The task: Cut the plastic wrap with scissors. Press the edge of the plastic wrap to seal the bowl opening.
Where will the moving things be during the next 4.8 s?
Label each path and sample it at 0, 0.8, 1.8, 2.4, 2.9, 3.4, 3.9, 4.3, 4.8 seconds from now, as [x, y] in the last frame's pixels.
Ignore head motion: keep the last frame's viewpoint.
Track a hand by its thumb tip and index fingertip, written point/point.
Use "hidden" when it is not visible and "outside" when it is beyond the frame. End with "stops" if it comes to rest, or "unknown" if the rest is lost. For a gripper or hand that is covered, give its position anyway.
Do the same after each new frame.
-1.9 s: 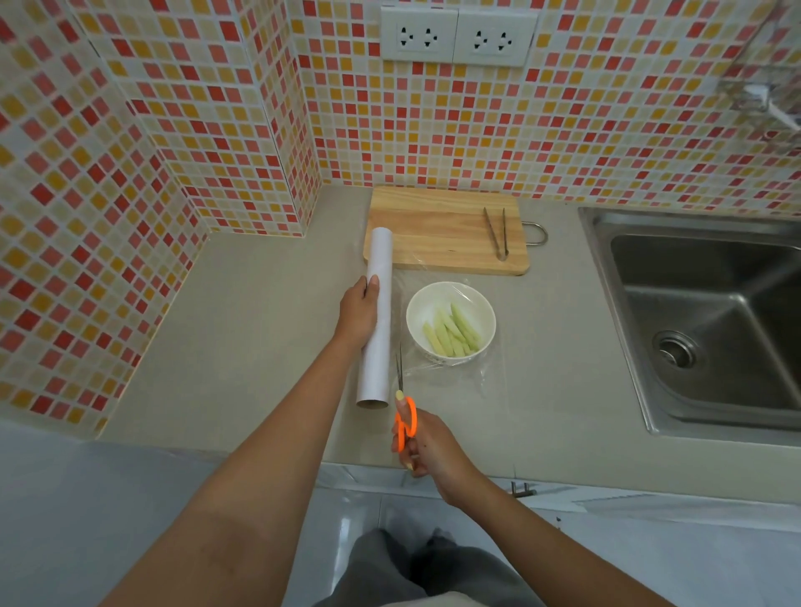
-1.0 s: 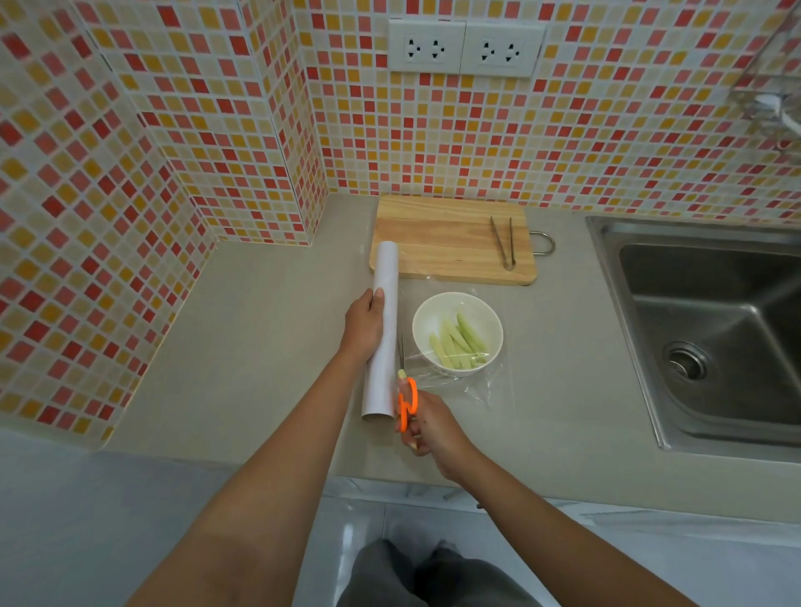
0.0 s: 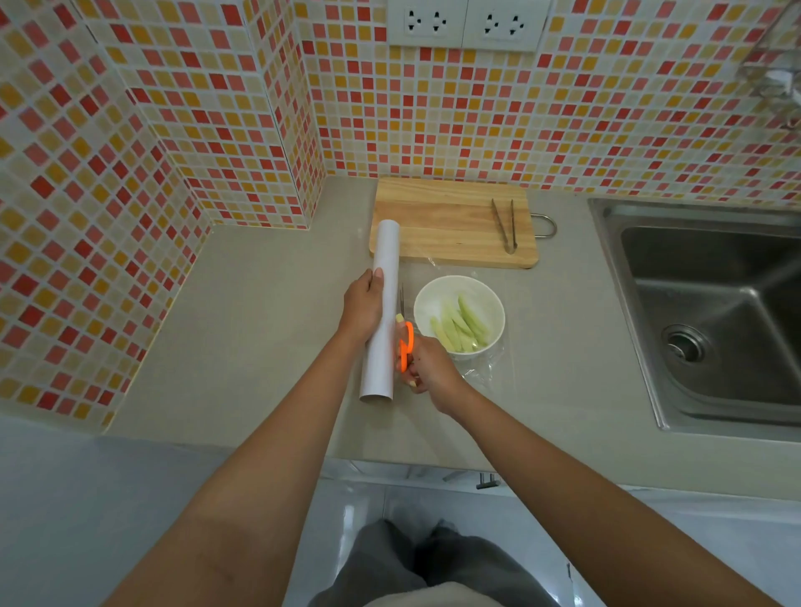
roll of plastic wrap: [384, 310] [387, 308] [390, 308] [388, 311] [361, 333] [353, 357] [354, 356] [353, 346] [353, 346]
orange-handled scissors: [404, 325] [407, 297] [410, 255] [412, 239] [490, 225] [548, 341] stops
left hand: [377, 271]/[383, 294] [377, 269]/[386, 291] [379, 266]/[392, 285] [379, 265]/[393, 282] [358, 288]/[369, 302] [359, 320]/[345, 317] [360, 299]/[352, 289] [424, 283]/[411, 272] [423, 288]/[423, 278]
right hand: [396, 320]/[402, 355] [401, 289]/[403, 324] [403, 247]/[408, 281] [404, 232]/[408, 264] [480, 225]/[470, 248] [543, 345]/[555, 367] [542, 313]/[546, 324] [490, 270]/[473, 276] [508, 282]/[490, 279]

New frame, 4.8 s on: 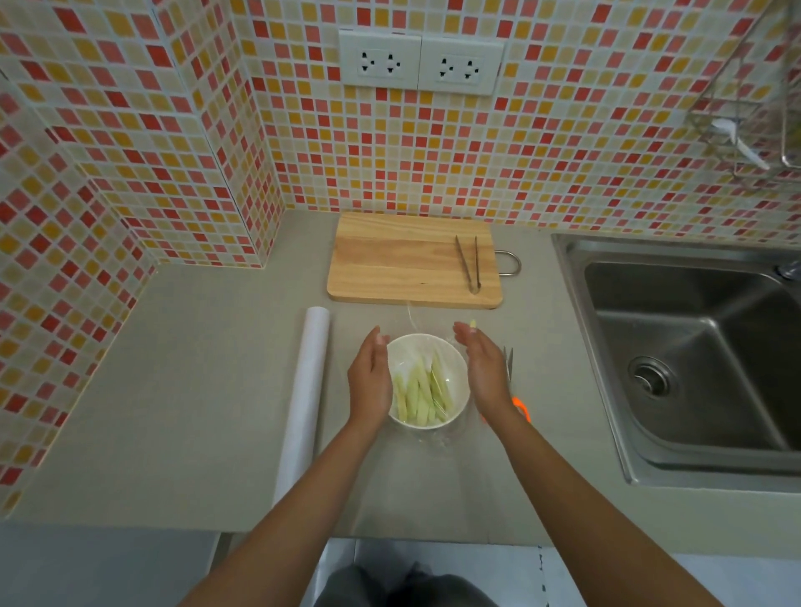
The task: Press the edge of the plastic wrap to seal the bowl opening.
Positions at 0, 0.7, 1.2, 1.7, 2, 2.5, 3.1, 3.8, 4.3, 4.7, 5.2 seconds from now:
left hand: [379, 338]/[381, 326] [386, 349]/[389, 357] [381, 338]/[387, 362] [373, 335]/[379, 376] [371, 337]/[382, 378] [391, 343]/[382, 385] [378, 369]/[382, 377] [384, 360]/[380, 341] [378, 335]/[399, 333] [365, 354]/[374, 337] [361, 349]/[379, 337]
right hand: [469, 330]/[451, 325] [458, 331]/[438, 333] [473, 334]/[447, 337] [474, 335]/[448, 339] [474, 344]/[450, 346] [470, 341]/[448, 340] [483, 335]/[445, 350] [471, 337]/[443, 341] [472, 347]/[440, 351] [447, 334]/[423, 338] [456, 337]/[425, 341]

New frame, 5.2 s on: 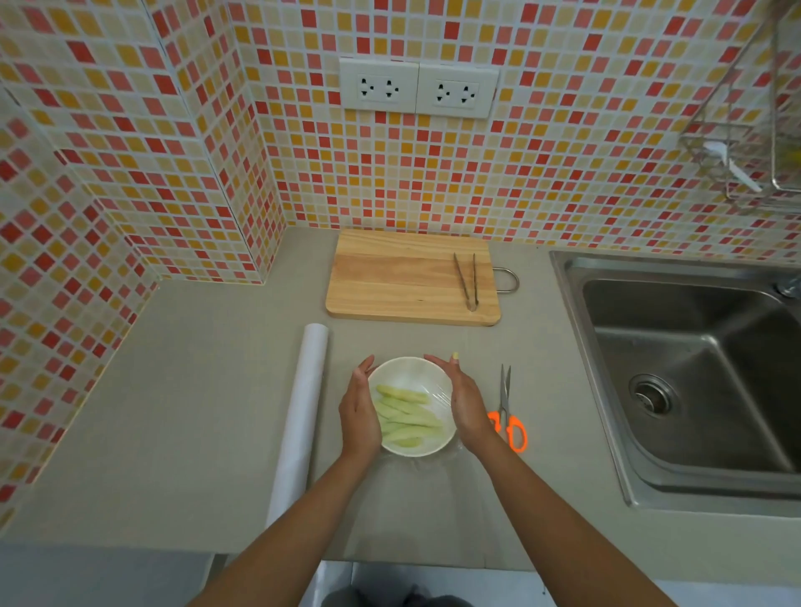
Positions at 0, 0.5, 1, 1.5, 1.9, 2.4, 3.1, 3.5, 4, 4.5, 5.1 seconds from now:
left hand: [358, 367]/[376, 354] [363, 354]/[373, 338] [364, 363]/[375, 351] [372, 364]/[381, 351] [370, 348]/[388, 341] [362, 352]/[388, 345] [347, 351]/[372, 342] [373, 358]/[384, 385] [378, 353]/[388, 381] [380, 355]/[391, 394] [381, 360]/[374, 387]
right hand: [452, 355]/[422, 358] [473, 346]/[443, 348] [452, 363]/[452, 388] [444, 350]/[459, 382] [446, 350]/[429, 354] [448, 355]/[423, 361] [447, 357]/[426, 360] [455, 363]/[447, 376] [458, 364]/[447, 385] [460, 365]/[451, 381] [457, 369]/[442, 385]

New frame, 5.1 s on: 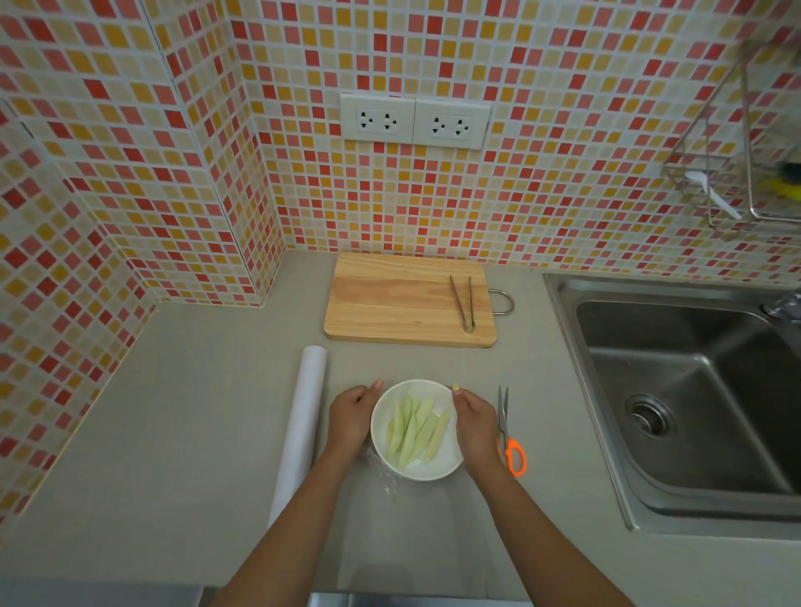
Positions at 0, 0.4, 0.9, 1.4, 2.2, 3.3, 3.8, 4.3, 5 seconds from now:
clear plastic wrap sheet: [418, 432] [418, 432] [423, 427] [410, 418] [412, 416] [417, 431] stops
left hand: [379, 382]/[372, 410] [370, 387]/[374, 392] [370, 398]/[371, 379] [357, 347]/[390, 344] [355, 350]/[376, 351] [382, 380]/[385, 406] [377, 372]/[370, 391] [374, 386]/[382, 393] [383, 389]/[384, 361]
right hand: [455, 391]/[440, 408] [456, 392]/[446, 413] [456, 377]/[437, 376] [458, 392]/[432, 404] [465, 383]/[447, 394] [460, 385]/[435, 389] [454, 387]/[440, 405] [452, 379]/[428, 398] [456, 381]/[429, 382]

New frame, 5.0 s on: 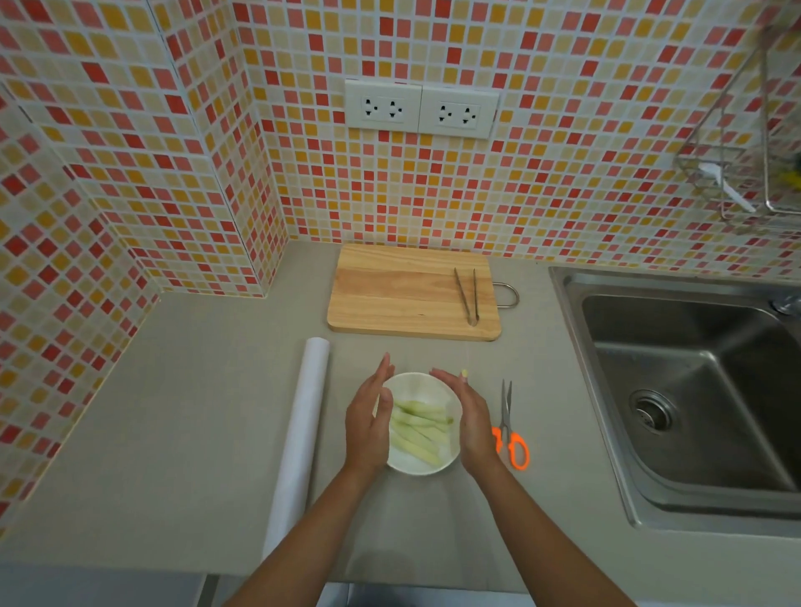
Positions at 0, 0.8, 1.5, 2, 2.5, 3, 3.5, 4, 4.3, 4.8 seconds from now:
white bowl of cucumber sticks: [419, 423] [420, 423] [419, 430] [415, 429] [424, 430] [410, 415] [412, 414] [409, 411] [411, 412] [407, 405]
clear plastic wrap sheet: [419, 423] [420, 423] [419, 430] [415, 429] [424, 430] [410, 415] [412, 414] [409, 411] [411, 412] [407, 405]
left hand: [386, 381]/[387, 353] [386, 364]/[383, 348] [384, 361]/[397, 353] [359, 351]/[380, 349] [365, 410]/[370, 390] [339, 352]/[370, 348] [351, 392]/[385, 382] [328, 386]/[352, 374] [346, 381]/[377, 372] [323, 358]/[356, 352]
right hand: [460, 375]/[432, 375] [463, 366]/[427, 380] [443, 368]/[414, 385] [451, 374]/[423, 388] [457, 371]/[427, 385] [472, 375]/[445, 378] [456, 376]/[424, 388] [454, 356]/[428, 359] [457, 373]/[425, 373] [483, 371]/[454, 369]

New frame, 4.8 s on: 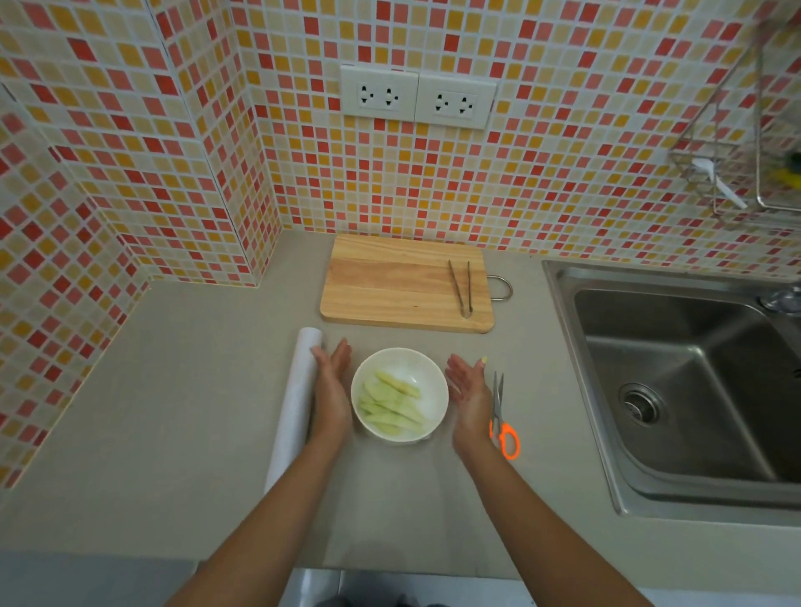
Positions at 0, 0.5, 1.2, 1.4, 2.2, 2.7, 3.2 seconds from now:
white bowl of cucumber sticks: [399, 395] [406, 396] [409, 387] [408, 386] [407, 380] [406, 382] [412, 372]
clear plastic wrap sheet: [399, 395] [406, 396] [409, 387] [408, 386] [407, 380] [406, 382] [412, 372]
left hand: [316, 347]/[350, 342] [349, 357]/[381, 366] [347, 343]/[376, 361] [348, 326]/[381, 345] [356, 344]/[375, 336] [347, 360]/[378, 350] [349, 338]/[386, 338]
right hand: [476, 362]/[447, 360] [453, 356]/[419, 360] [458, 358]/[428, 360] [462, 363]/[432, 368] [467, 358]/[433, 356] [455, 361]/[429, 355] [464, 355]/[431, 355]

